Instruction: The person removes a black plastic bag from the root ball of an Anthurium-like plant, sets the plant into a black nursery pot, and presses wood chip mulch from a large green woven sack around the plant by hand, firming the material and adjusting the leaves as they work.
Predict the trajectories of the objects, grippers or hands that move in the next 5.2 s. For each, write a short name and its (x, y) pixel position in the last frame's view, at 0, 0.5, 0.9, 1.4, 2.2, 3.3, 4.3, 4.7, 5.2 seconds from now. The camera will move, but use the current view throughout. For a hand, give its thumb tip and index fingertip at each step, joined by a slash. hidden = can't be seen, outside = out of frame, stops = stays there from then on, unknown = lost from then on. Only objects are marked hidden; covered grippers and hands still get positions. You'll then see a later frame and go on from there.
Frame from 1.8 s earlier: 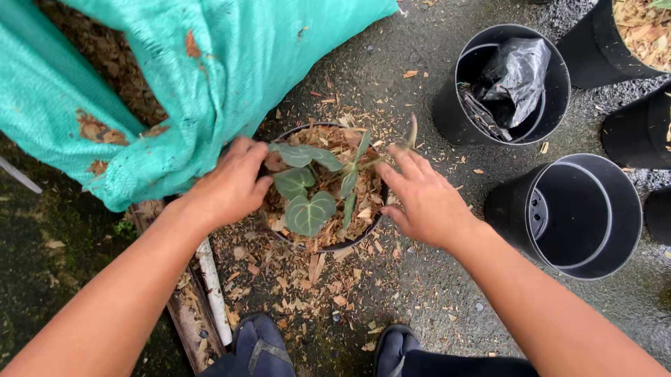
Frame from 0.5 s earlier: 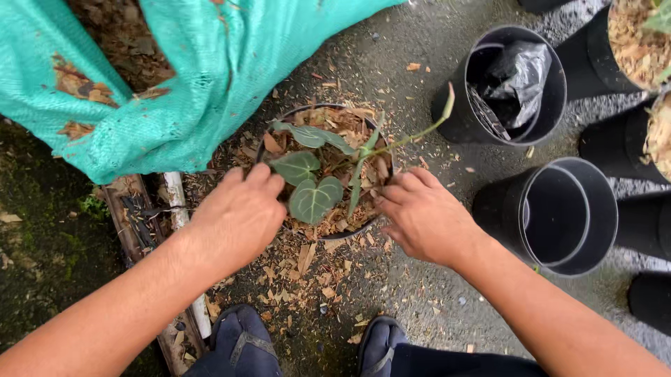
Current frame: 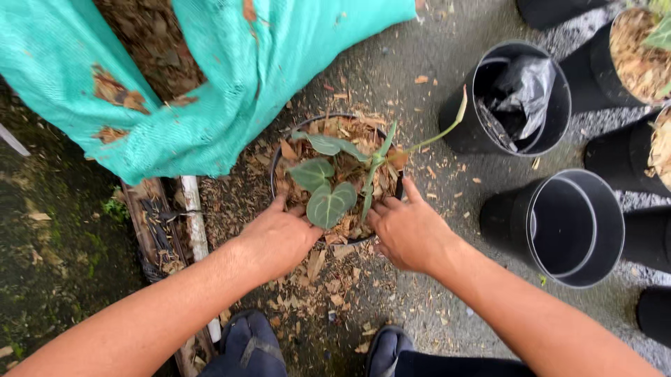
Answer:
left hand: (290, 247)/(315, 226) (306, 263)/(322, 238) (301, 264)/(323, 240) (293, 249)/(305, 244) (262, 224)/(269, 213) (295, 171)/(314, 153) (284, 197)/(280, 191) (294, 232)/(281, 203) (264, 234)/(267, 224)
right hand: (380, 249)/(372, 210) (367, 257)/(349, 241) (379, 262)/(356, 238) (360, 270)/(347, 245) (397, 236)/(390, 216) (372, 182)/(349, 125) (387, 193)/(384, 175) (393, 221)/(390, 179) (395, 237)/(380, 194)

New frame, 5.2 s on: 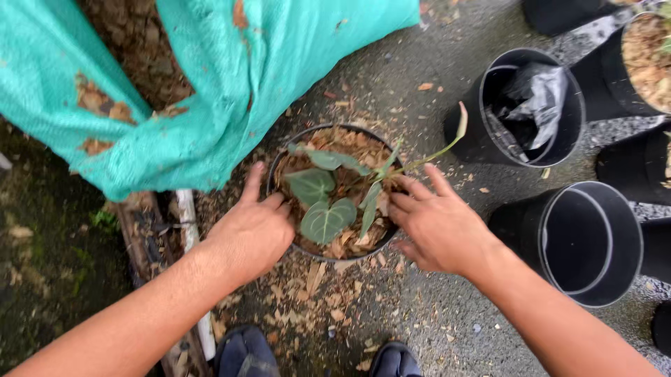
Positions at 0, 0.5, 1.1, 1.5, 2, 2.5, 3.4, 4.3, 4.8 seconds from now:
black nursery pot with Anthurium plant: (335, 193) (335, 193) (342, 172) (344, 179) (347, 181) (351, 179) (344, 180) (346, 180) (348, 185)
handful of wood chip mulch: hidden hidden hidden hidden hidden hidden (412, 195) (393, 190) (393, 190)
left hand: (263, 245)/(266, 234) (282, 253)/(312, 246) (284, 229)/(309, 229) (283, 239)/(310, 240) (297, 250)/(315, 245) (299, 244)/(317, 246) (302, 242)/(321, 241) (291, 243)/(317, 233) (299, 156)/(298, 143)
right hand: (400, 251)/(385, 204) (372, 287)/(350, 252) (371, 237)/(374, 201) (331, 308)/(317, 264) (302, 302)/(260, 281) (369, 293)/(342, 285) (430, 202)/(427, 173) (407, 177)/(401, 163) (395, 156)/(395, 155)

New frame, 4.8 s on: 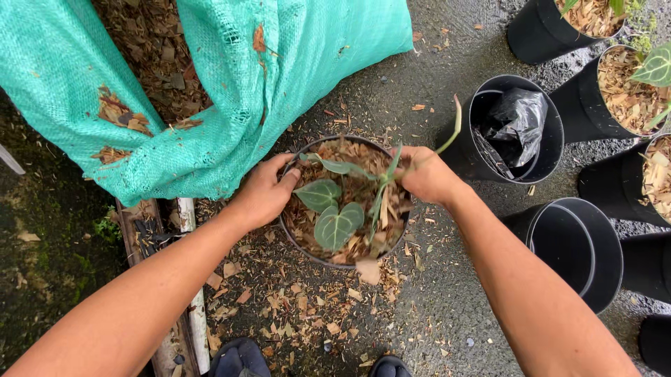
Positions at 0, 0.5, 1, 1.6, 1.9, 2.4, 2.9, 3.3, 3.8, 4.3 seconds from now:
black nursery pot with Anthurium plant: (344, 201) (346, 216) (347, 216) (349, 223) (351, 221) (343, 222) (336, 215) (340, 213) stops
left hand: (298, 173)/(297, 161) (310, 180)/(308, 175) (334, 170)/(331, 154) (323, 178)/(318, 170) (335, 176)/(325, 165) (307, 188)/(307, 169) (299, 184)/(295, 170) (294, 196)/(290, 188) (288, 270)/(289, 235) (270, 261)/(273, 250)
right hand: (389, 174)/(389, 173) (379, 182)/(387, 177) (390, 159)/(387, 148) (348, 181)/(346, 178) (373, 166)/(361, 170) (383, 162)/(365, 176) (380, 183)/(363, 189) (400, 242)/(390, 222) (404, 281)/(389, 232) (410, 303)/(392, 258)

